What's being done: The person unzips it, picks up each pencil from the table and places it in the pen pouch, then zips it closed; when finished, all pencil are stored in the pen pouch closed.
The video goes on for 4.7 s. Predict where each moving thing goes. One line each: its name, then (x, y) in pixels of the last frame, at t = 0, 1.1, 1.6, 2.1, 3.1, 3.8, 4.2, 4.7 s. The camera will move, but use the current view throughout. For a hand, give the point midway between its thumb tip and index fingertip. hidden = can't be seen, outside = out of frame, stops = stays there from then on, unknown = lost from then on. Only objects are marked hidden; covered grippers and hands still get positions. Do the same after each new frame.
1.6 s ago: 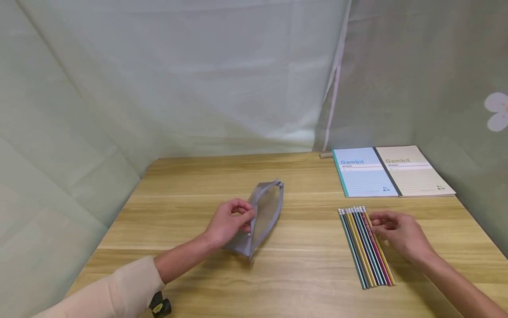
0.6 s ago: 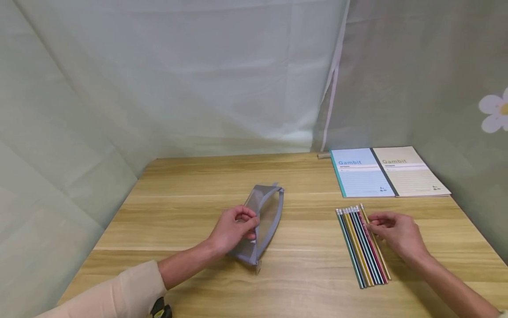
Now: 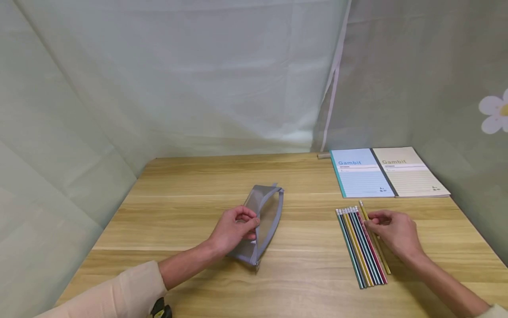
yellow pencil: (375, 238) (373, 220) (347, 218) (311, 224) (273, 224) (271, 221) (268, 220) hidden
right hand: (361, 222) (361, 206) (333, 200) (301, 207) (269, 208) (266, 212) (262, 212) (267, 211)

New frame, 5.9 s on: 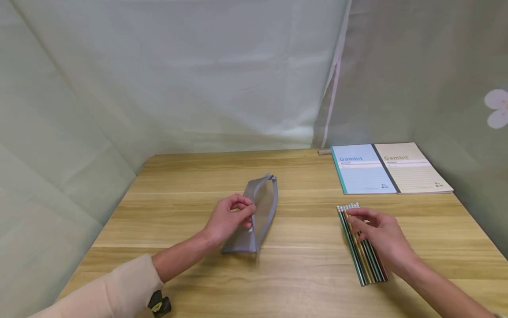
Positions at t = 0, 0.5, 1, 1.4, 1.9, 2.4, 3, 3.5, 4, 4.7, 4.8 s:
red pencil: (373, 245) (373, 245) (373, 245) (373, 245) (374, 241) (374, 239) (374, 233) (379, 233) (377, 227) (338, 219) (330, 219)
left hand: (245, 208) (247, 214) (248, 217) stops
right hand: (340, 216) (359, 219) (361, 222) (360, 225) (361, 226) (360, 226) (361, 223) (362, 218) (359, 209) (322, 202) (316, 203)

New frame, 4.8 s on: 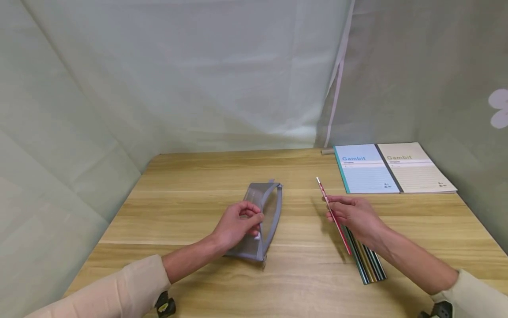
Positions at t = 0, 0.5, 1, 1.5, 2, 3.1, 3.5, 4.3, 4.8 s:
red pencil: (333, 216) (306, 221) (288, 224) (275, 225) (271, 223) hidden hidden hidden hidden
right hand: (319, 202) (293, 210) (277, 212) (268, 211) (264, 208) (271, 208) (300, 208) (358, 217) (359, 225)

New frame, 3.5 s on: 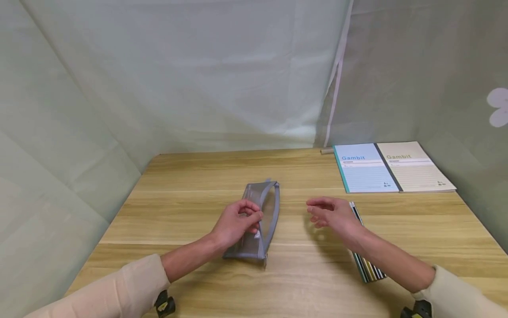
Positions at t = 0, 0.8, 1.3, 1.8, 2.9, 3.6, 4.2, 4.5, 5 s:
black striped pencil: (360, 218) (360, 218) (360, 218) (369, 233) (371, 226) (342, 206) (302, 204) (289, 205) (273, 214)
right hand: (300, 207) (357, 216) (358, 224) (356, 225) (355, 216) (333, 194) (300, 195) (289, 197) (270, 207)

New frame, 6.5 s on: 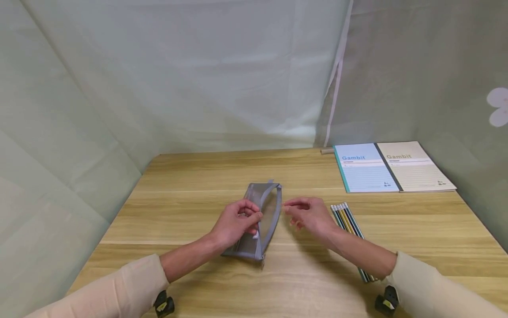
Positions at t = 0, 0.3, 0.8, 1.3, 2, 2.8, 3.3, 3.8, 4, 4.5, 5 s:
green pencil: (362, 237) (362, 237) (362, 237) (369, 242) (374, 243) (374, 234) (375, 230) (357, 222) (344, 221) (303, 219) (276, 221)
right hand: (277, 208) (302, 203) (337, 213) (353, 223) (358, 231) (360, 227) (361, 217) (344, 209) (331, 208) (292, 206) (270, 209)

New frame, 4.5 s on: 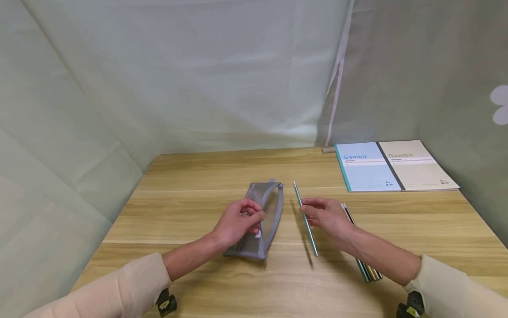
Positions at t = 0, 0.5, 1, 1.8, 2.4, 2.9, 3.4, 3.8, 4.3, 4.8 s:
green pencil: (306, 219) (280, 221) (271, 223) hidden hidden hidden hidden hidden hidden hidden
dark blue striped pencil: (350, 216) (350, 216) (350, 216) (350, 216) (350, 216) (350, 216) (350, 216) (350, 216) (363, 241) (363, 241)
right hand: (293, 205) (272, 208) (263, 210) (259, 205) (289, 205) (322, 208) (343, 218) (349, 226) stops

